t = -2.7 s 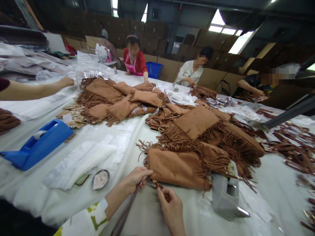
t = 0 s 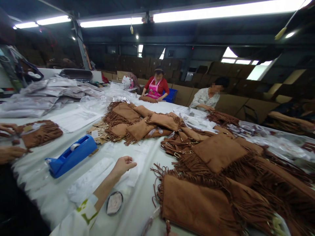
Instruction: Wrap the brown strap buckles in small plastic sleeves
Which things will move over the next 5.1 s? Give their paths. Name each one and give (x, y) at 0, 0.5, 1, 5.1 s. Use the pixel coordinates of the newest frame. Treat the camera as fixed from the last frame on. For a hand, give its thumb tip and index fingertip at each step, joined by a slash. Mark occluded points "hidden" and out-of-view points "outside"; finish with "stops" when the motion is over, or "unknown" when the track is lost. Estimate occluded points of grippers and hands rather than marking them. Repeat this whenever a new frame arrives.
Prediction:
brown fringed bag with strap: (197, 205) (197, 205) (196, 208) (197, 215)
small clear plastic sleeve: (134, 167) (158, 235) outside (159, 222)
left hand: (137, 163)/(135, 163) (159, 230)/outside outside (162, 212)/(160, 218)

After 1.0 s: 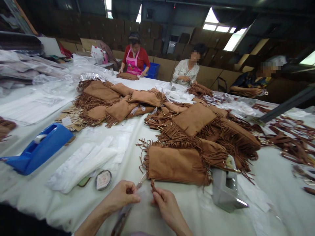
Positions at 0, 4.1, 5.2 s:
long clear plastic sleeve: (124, 215) hidden (121, 201)
small clear plastic sleeve: (143, 195) (147, 182) (144, 180)
left hand: (140, 198)/(135, 197) (149, 175)/(148, 179) (148, 179)/(144, 184)
right hand: (152, 191)/(152, 200) (148, 176)/(149, 185) (147, 178)/(146, 187)

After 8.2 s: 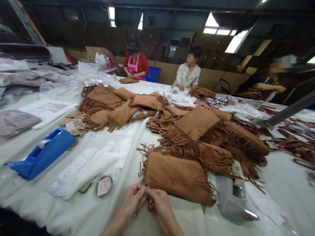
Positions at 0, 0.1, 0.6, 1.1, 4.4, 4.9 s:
right hand: (147, 187)/(149, 198) (147, 187)/(147, 197) (151, 185)/(149, 196) (147, 187)/(148, 197) (270, 215)/(257, 218) (257, 230)/(247, 233)

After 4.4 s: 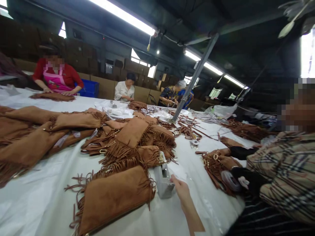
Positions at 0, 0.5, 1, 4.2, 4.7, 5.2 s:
piece of clear tape: hidden (172, 190) (138, 211) hidden hidden hidden
right hand: (173, 175)/(171, 181) (172, 189)/(170, 195) (139, 214)/(139, 222) unknown

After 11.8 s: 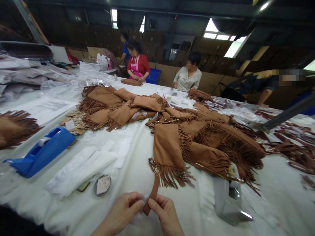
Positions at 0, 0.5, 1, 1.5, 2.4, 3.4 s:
brown fringed bag with strap: (167, 146) (168, 147) (167, 147) (167, 147) (164, 151) (165, 151)
long clear plastic sleeve: (144, 202) (142, 214) (142, 210) (138, 210) (129, 201) (135, 195)
left hand: (144, 201)/(144, 206) (141, 213)/(138, 212) (143, 212)/(142, 211) (141, 206)/(137, 211) (145, 181)/(140, 189) (148, 185)/(146, 185)
right hand: (149, 200)/(145, 200) (157, 189)/(152, 193) (150, 192)/(147, 200) (148, 182)/(148, 189) (152, 165)/(151, 174) (157, 162)/(156, 170)

